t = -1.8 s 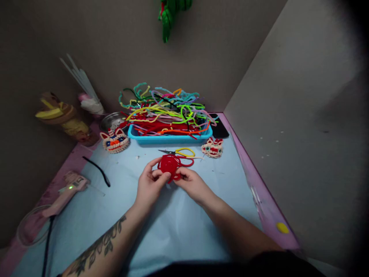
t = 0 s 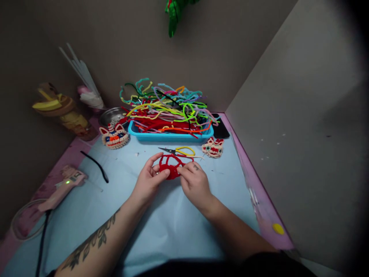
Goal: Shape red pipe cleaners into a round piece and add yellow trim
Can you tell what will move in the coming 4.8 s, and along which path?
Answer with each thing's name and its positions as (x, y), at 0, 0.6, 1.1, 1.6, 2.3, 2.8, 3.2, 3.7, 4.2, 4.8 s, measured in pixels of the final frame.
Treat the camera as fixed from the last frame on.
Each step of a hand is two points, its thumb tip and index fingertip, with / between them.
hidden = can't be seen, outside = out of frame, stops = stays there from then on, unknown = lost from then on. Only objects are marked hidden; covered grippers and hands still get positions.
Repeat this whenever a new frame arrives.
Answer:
left hand: (171, 170)/(163, 154) (170, 169)/(159, 156) (168, 169)/(164, 159) (174, 175)/(166, 158) (172, 171)/(163, 156) (176, 175)/(159, 154) (175, 176)/(163, 158) (175, 178)/(159, 153) (172, 173)/(158, 151) (170, 173)/(158, 152)
right hand: (183, 173)/(173, 171) (188, 175)/(178, 171) (178, 173)/(176, 166) (178, 174)/(177, 176) (177, 171)/(178, 176) (179, 166)/(177, 170) (177, 170)/(178, 175) (179, 167)/(180, 172) stops

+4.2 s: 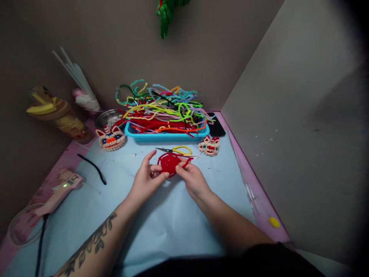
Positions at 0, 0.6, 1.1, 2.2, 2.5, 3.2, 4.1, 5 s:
round red pipe cleaner piece: (169, 164) (168, 165) (165, 165) (168, 165) (168, 165) (170, 175) (169, 164) (166, 166)
left hand: (169, 172)/(155, 151) (167, 172)/(155, 152) (166, 167)/(155, 154) (168, 171)/(159, 155) (170, 173)/(161, 154) (169, 176)/(163, 157) (170, 173)/(166, 162) (167, 172)/(166, 167)

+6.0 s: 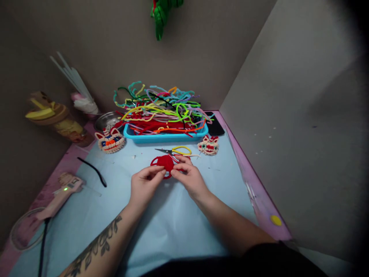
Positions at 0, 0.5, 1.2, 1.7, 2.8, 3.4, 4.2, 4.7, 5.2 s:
left hand: (164, 171)/(163, 169) (166, 172)/(152, 155) (169, 174)/(153, 154) (167, 171)/(155, 157) (167, 171)/(156, 159) (167, 171)/(155, 159) (167, 171)/(157, 160) (165, 168)/(156, 161) (167, 170)/(158, 163)
right hand: (171, 172)/(172, 171) (175, 168)/(177, 172) (173, 172)/(174, 175) (180, 167)/(180, 163) (179, 169)/(174, 164) (178, 172)/(174, 169) (170, 176)/(172, 181) (173, 178)/(165, 176) (171, 176)/(165, 175)

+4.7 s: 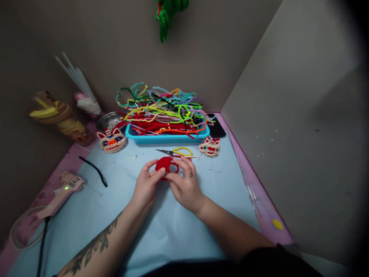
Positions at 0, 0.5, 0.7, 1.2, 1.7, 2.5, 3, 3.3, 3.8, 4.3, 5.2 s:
left hand: (166, 168)/(158, 162) (169, 170)/(160, 163) (169, 171)/(160, 163) (172, 174)/(163, 165) (170, 172)/(160, 163) (164, 167)/(158, 159) (168, 171)/(160, 162) (168, 172)/(160, 162) (172, 174)/(158, 160) (172, 175)/(159, 160) (162, 167)/(162, 166)
right hand: (174, 179)/(166, 177) (172, 177)/(166, 176) (173, 177)/(166, 177) (175, 173)/(176, 175) (175, 173)/(173, 175) (175, 169)/(175, 171) (177, 168)/(177, 171) (178, 167)/(178, 173) (177, 167)/(173, 170) (175, 169)/(170, 168) (184, 166)/(183, 155)

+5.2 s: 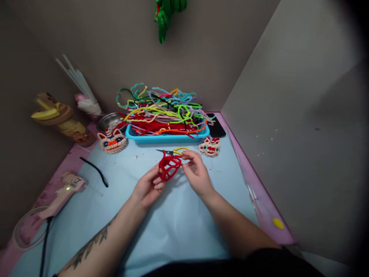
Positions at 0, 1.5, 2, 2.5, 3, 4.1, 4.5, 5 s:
left hand: (161, 167)/(162, 165) (170, 176)/(169, 177) (170, 177)/(168, 177) (164, 169)/(162, 162) (164, 172)/(162, 166) (172, 174)/(161, 162) (169, 171)/(161, 162) (173, 174)/(164, 164)
right hand: (184, 166)/(183, 155) (185, 162)/(184, 158) (187, 159)/(185, 158) (184, 163)/(180, 161) (179, 170)/(178, 171) (179, 167)/(179, 167) (178, 170)/(173, 167) (181, 168)/(177, 170)

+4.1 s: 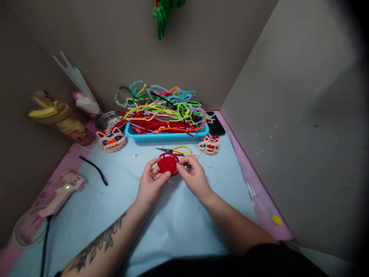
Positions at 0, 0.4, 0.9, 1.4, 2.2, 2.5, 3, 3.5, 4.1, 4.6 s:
left hand: (171, 173)/(161, 160) (169, 170)/(160, 160) (172, 172)/(163, 162) (171, 172)/(160, 161) (170, 171)/(162, 159) (164, 166)/(156, 155) (165, 166)/(158, 158) (165, 168)/(155, 154) (168, 169)/(157, 156) (166, 170)/(153, 154)
right hand: (179, 165)/(178, 166) (178, 168)/(173, 165) (180, 166)/(176, 168) (175, 167)/(175, 167) (177, 164)/(175, 167) (179, 164)/(179, 170) (173, 171)/(175, 173) (175, 170)/(176, 163) (176, 167)/(176, 170) (175, 168)/(175, 170)

